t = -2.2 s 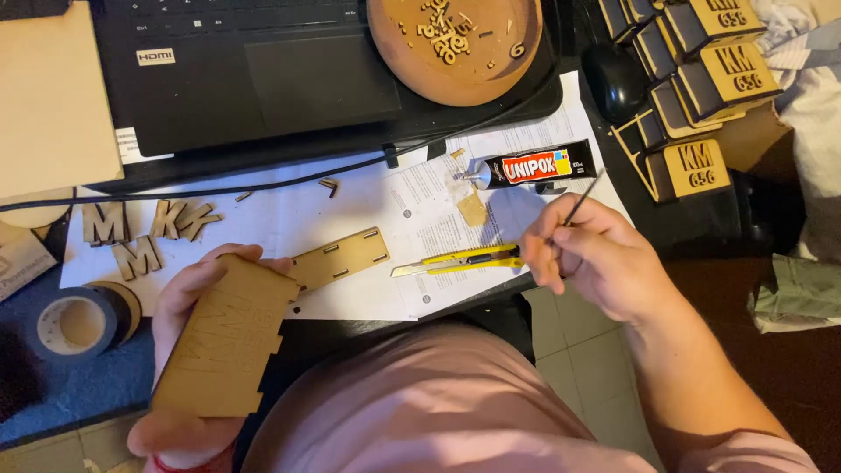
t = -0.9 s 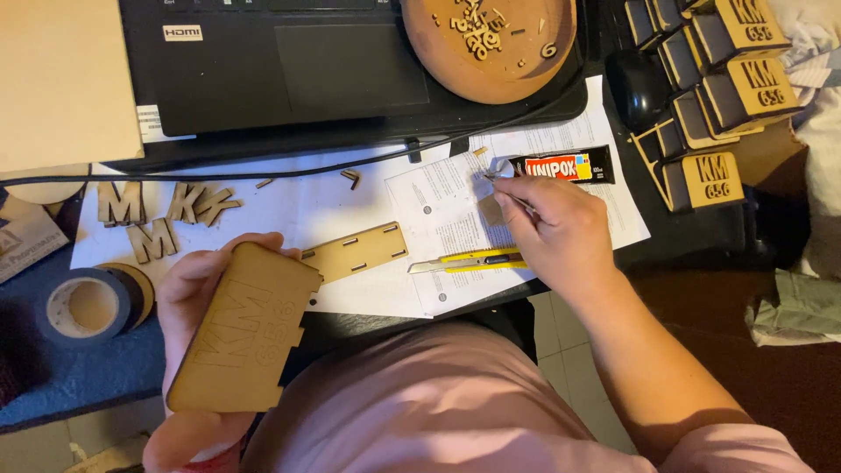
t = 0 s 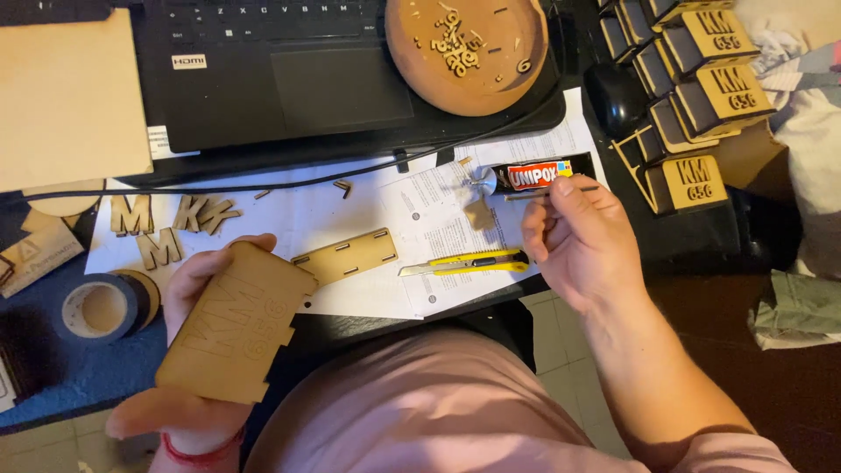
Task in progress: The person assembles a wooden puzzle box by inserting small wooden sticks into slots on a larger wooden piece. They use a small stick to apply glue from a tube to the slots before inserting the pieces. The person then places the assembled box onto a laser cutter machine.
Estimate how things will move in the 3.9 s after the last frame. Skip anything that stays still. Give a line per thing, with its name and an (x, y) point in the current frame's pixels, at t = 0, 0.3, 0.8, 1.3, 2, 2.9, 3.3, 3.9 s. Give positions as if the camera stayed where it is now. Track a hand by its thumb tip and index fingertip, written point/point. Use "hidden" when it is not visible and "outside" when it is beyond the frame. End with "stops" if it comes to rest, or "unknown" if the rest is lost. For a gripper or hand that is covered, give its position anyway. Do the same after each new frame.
engraved wooden panel with tabs: (236, 323) (236, 325) (233, 320) (232, 324) (404, 343) (476, 416) (466, 407) (258, 318)
thin wooden glue stick: (549, 192) (508, 199) (490, 200) (503, 221) (601, 375) (613, 395) (599, 398) (549, 155)
left hand: (115, 432)/(224, 262) (109, 431)/(224, 260) (108, 417)/(228, 259) (116, 395)/(233, 260) (361, 372)/(374, 296) (434, 461)/(431, 377) (425, 450)/(421, 367) (225, 377)/(192, 315)
right hand: (556, 184)/(554, 201) (498, 200)/(496, 186) (486, 207)/(477, 200) (507, 236)/(505, 231) (583, 390)/(611, 376) (613, 396)/(617, 388) (588, 396)/(600, 406) (552, 159)/(544, 168)

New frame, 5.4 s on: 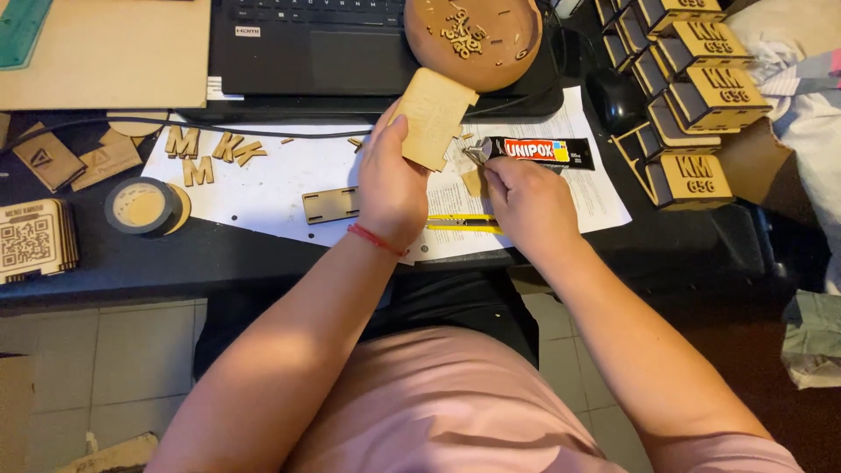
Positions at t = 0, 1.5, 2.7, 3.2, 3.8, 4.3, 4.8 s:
engraved wooden panel with tabs: (431, 118) (426, 119) (384, 130) (319, 179) (306, 208) (323, 222) (418, 191)
thin wooden glue stick: (484, 164) (543, 118) (546, 139) (493, 182) (490, 166) (520, 129) (536, 178)
left hand: (393, 120)/(398, 99) (390, 117)/(397, 97) (354, 132)/(358, 105) (296, 194)/(290, 143) (285, 234)/(277, 180) (307, 253)/(296, 203) (403, 224)/(419, 157)
right hand: (490, 178)/(485, 169) (560, 119)/(547, 124) (561, 137)/(556, 138) (500, 190)/(502, 186) (500, 176)/(500, 168) (535, 144)/(530, 139) (553, 182)/(553, 180)

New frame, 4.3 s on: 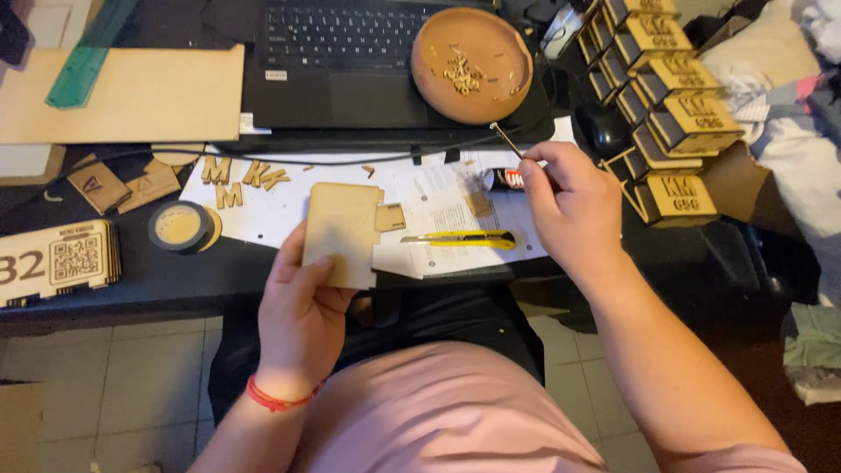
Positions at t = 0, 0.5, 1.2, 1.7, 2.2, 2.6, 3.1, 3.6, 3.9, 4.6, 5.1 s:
engraved wooden panel with tabs: (342, 235) (430, 201) (446, 200) (448, 200) (450, 203) (451, 202) (446, 202) (446, 205) stops
thin wooden glue stick: (516, 150) (532, 189) (523, 234) (522, 235) (520, 236) (520, 249) (623, 137) (534, 212) (538, 225) (519, 229) (518, 238)
left hand: (327, 262)/(318, 219) (417, 228)/(429, 173) (430, 234)/(422, 173) (432, 232)/(427, 171) (434, 233)/(429, 174) (435, 232)/(428, 173) (432, 229)/(428, 175) (431, 236)/(430, 179) (431, 234)/(426, 178) (431, 237)/(423, 182) (430, 239)/(425, 185)
right hand: (530, 163)/(526, 158) (546, 193)/(546, 191) (538, 247)/(537, 240) (541, 245)/(536, 240) (539, 237)/(522, 252) (534, 250)/(523, 271) (635, 139)/(619, 177) (549, 215)/(545, 245) (549, 246)/(546, 259) (542, 238)/(534, 246) (537, 238)/(541, 261)

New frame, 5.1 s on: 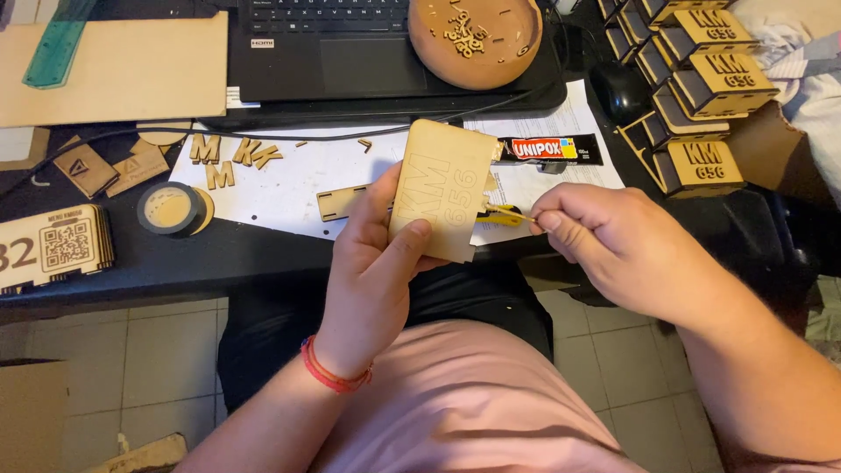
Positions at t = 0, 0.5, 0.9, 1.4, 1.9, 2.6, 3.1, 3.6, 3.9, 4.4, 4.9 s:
engraved wooden panel with tabs: (442, 191) (443, 192) (453, 189) (465, 189) (467, 191) (451, 183) (457, 184) (454, 181) (464, 190) (468, 163) (454, 168)
thin wooden glue stick: (523, 217) (521, 218) (524, 233) (532, 235) (530, 231) (669, 120) (524, 204) (527, 216) (528, 195) (515, 205) (694, 243)
left hand: (426, 221)/(420, 162) (425, 224)/(416, 164) (432, 226)/(427, 163) (443, 227)/(436, 161) (445, 228)/(436, 164) (437, 216)/(428, 154) (435, 218)/(427, 155) (431, 217)/(426, 151) (435, 224)/(431, 158) (438, 198)/(441, 123) (424, 205)/(382, 113)
right hand: (543, 217)/(547, 241) (538, 215)/(541, 233) (524, 246)/(526, 245) (528, 245)/(541, 248) (529, 234)/(541, 243) (662, 136)/(667, 148) (539, 208)/(523, 218) (548, 223)/(532, 235) (539, 204)/(529, 215) (516, 216)/(513, 216) (683, 270)/(674, 254)

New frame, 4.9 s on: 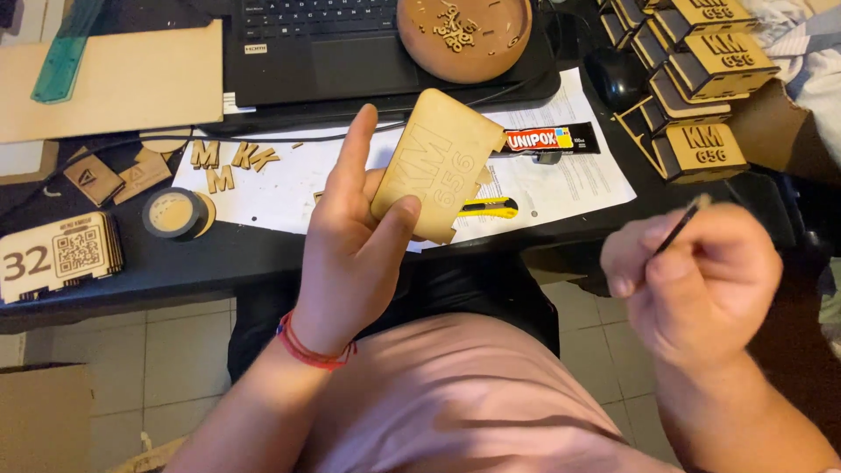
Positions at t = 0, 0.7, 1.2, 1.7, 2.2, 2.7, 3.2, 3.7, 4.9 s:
engraved wooden panel with tabs: (436, 166) (437, 168) (447, 161) (460, 159) (463, 159) (460, 161) (463, 170) (463, 171) (465, 180)
thin wooden glue stick: (677, 231) (504, 245) (513, 240) (527, 233) (531, 234) (560, 213) (556, 195) (555, 198) (585, 179)
left hand: (408, 203)/(364, 115) (402, 206)/(369, 125) (413, 199)/(379, 113) (422, 196)/(394, 104) (424, 196)/(399, 106) (424, 199)/(399, 114) (424, 204)/(401, 118) (423, 207)/(404, 118) (423, 212)/(409, 131)
right hand: (665, 259)/(659, 243) (515, 251)/(515, 249) (527, 246)/(527, 243) (538, 237)/(536, 235) (546, 235)/(545, 236) (572, 220)/(573, 217) (568, 200)/(564, 203) (569, 200)/(567, 207) (601, 184)/(599, 188)

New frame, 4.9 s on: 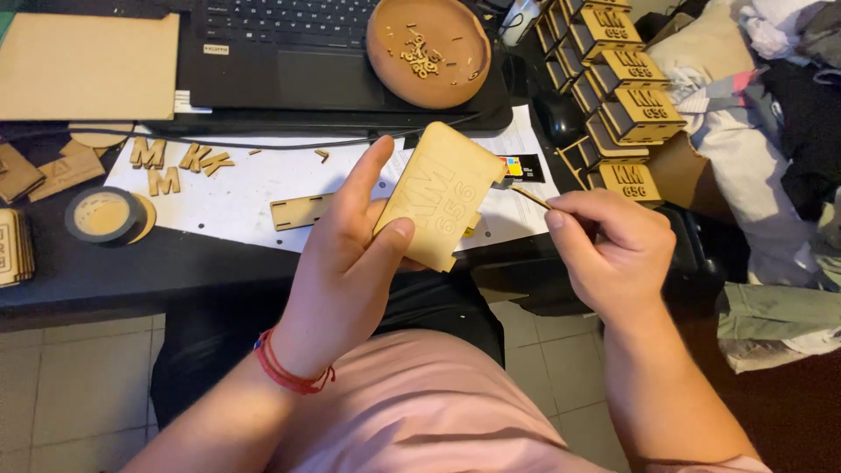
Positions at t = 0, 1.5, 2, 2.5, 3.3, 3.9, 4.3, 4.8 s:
engraved wooden panel with tabs: (439, 196) (444, 204) (446, 206) (446, 207) (404, 253) (382, 257) (393, 255) (405, 258)
thin wooden glue stick: (541, 202) (535, 204) (542, 198) (558, 178) (563, 221) (467, 263) (472, 268) (481, 262)
left hand: (399, 223)/(385, 146) (405, 228)/(390, 151) (408, 230)/(395, 152) (408, 230)/(393, 158) (343, 242)/(357, 228) (366, 238)/(366, 219) (377, 235)/(380, 207) (385, 234)/(394, 207)
right hand: (555, 208)/(554, 211) (544, 207)/(542, 208) (557, 202)/(552, 208) (573, 189)/(570, 188) (570, 227)/(576, 221) (479, 262)/(482, 269) (481, 269)/(481, 269) (491, 261)/(495, 262)

